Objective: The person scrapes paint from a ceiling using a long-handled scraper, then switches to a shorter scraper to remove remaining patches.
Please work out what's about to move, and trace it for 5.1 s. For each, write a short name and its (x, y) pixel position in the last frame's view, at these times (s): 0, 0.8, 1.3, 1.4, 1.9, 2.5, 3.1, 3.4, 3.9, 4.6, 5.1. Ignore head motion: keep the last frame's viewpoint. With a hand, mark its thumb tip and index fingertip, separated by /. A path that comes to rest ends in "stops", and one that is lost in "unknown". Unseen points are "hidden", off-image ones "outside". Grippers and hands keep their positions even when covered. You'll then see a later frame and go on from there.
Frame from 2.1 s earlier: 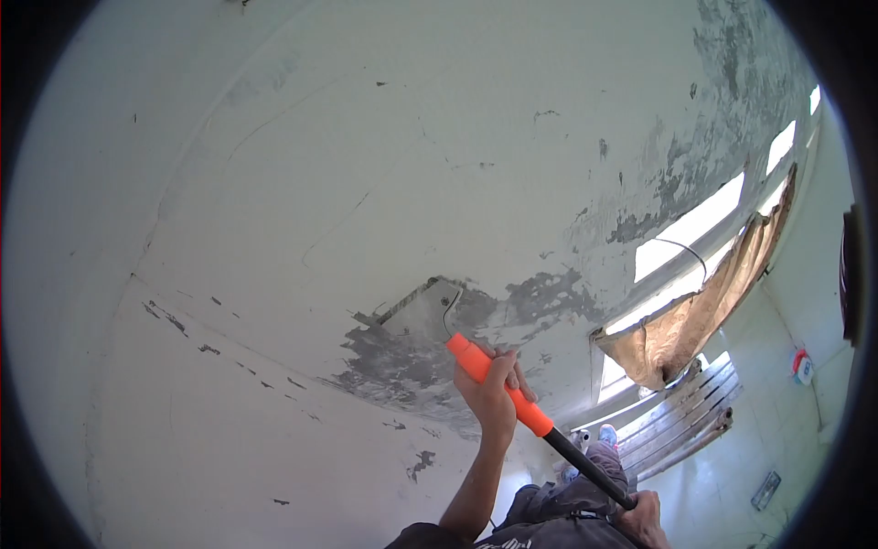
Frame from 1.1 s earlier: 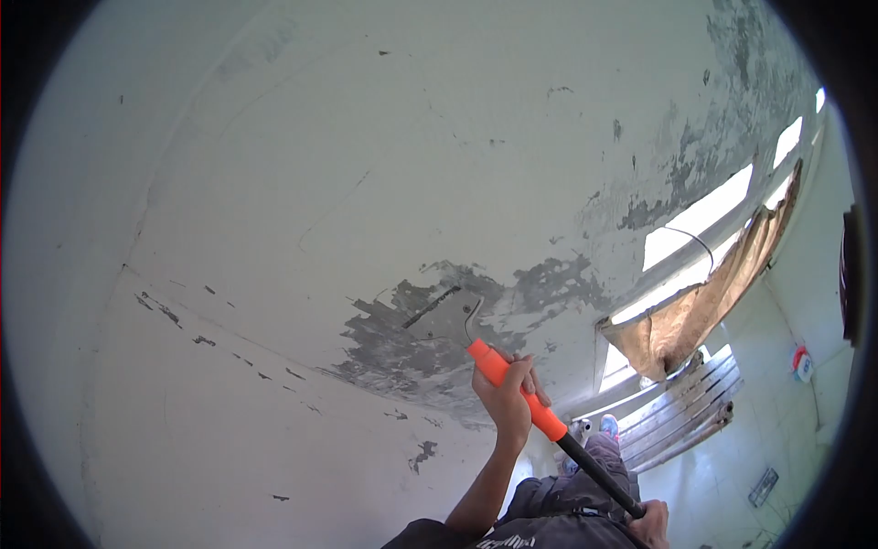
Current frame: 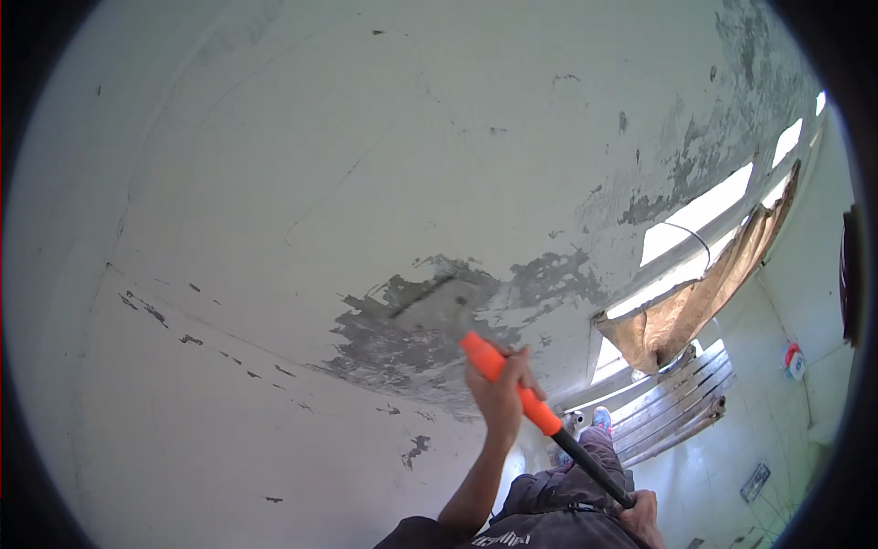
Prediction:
long-handled scraper with orange and black handle: (528, 402) (583, 384) (585, 396) (578, 389) (579, 388) (575, 387) (584, 391) (585, 391) (587, 377) (585, 374) (589, 370)
left hand: (524, 349)/(506, 354) (583, 318)/(568, 326) (594, 343)/(580, 348) (591, 340)/(577, 345) (595, 335)/(581, 342) (590, 337)/(576, 342) (588, 339)/(579, 342) (593, 336)/(578, 339) (594, 329)/(577, 330) (593, 330)/(578, 329) (594, 328)/(582, 325)
right hand: (616, 503)/(628, 504) (627, 484)/(638, 492) (626, 509)/(636, 517) (628, 502)/(636, 505) (621, 506)/(629, 509) (617, 506)/(628, 510) (618, 506)/(630, 512) (621, 505)/(637, 504) (622, 495)/(634, 497) (620, 480)/(622, 487) (623, 487)/(634, 490)

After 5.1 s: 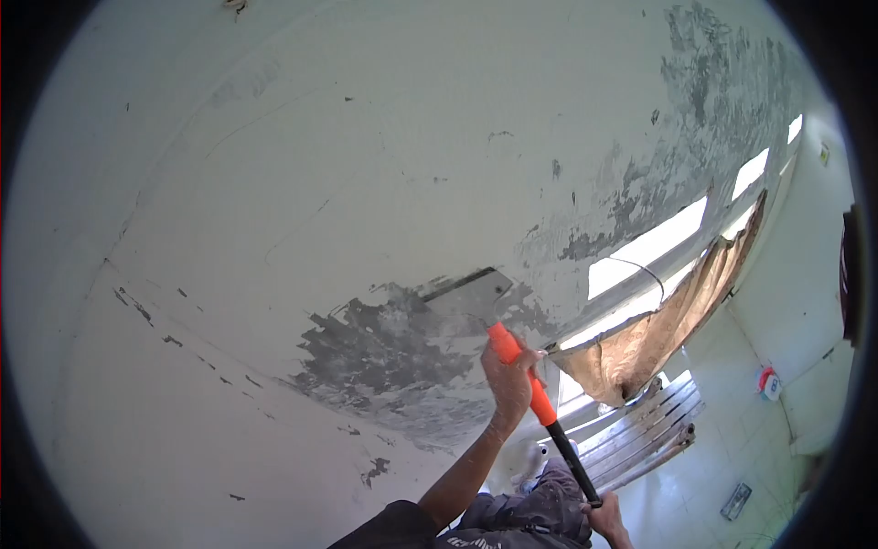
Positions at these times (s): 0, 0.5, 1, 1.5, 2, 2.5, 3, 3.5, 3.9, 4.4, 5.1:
long-handled scraper with orange and black handle: (536, 394) (536, 401) (537, 397) (542, 400) (544, 407) (556, 411) (557, 413) (553, 408) (550, 414) (557, 395) (588, 392)
left hand: (534, 352)/(522, 349) (535, 359)/(521, 357) (542, 351)/(527, 352) (552, 356)/(539, 357) (553, 364)/(542, 362) (566, 367)/(556, 368) (574, 371)/(565, 369) (573, 361)/(563, 361) (562, 370)/(552, 370) (567, 352)/(554, 353) (577, 360)/(567, 360)
right hand: (581, 507)/(593, 510) (585, 511)/(601, 508) (585, 508)/(601, 507) (582, 510)/(592, 513) (578, 515)/(588, 516) (580, 514)/(587, 516) (573, 510)/(580, 513) (573, 503)/(581, 504) (581, 508)/(592, 509) (589, 495)/(599, 499) (662, 470)/(666, 471)

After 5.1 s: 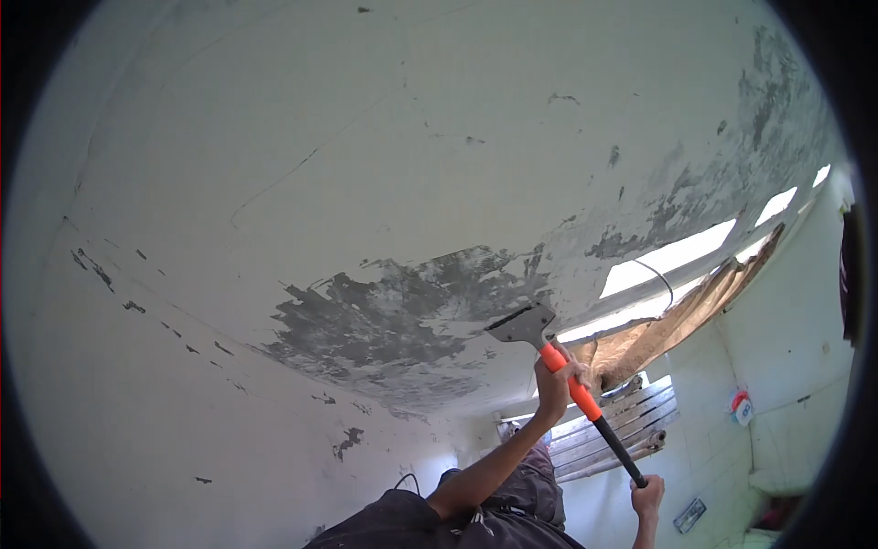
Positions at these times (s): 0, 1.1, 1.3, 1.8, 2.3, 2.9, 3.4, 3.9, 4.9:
long-handled scraper with orange and black handle: (580, 394) (543, 389) (584, 393) (583, 389) (592, 389) (597, 391) (593, 385) (607, 383) (573, 359)
left hand: (579, 365)/(569, 362) (511, 356)/(501, 359) (565, 360)/(551, 358) (557, 356)/(546, 354) (567, 359)/(555, 360) (568, 361)/(558, 361) (554, 353)/(543, 354) (571, 349)/(562, 351) (540, 329)/(526, 339)
right hand: (635, 483)/(639, 485) (630, 459)/(632, 461) (649, 474)/(653, 480) (638, 472)/(648, 475) (649, 473)/(658, 473) (649, 479)/(659, 482) (656, 467)/(666, 470) (672, 456)/(682, 457) (666, 420)/(668, 421)

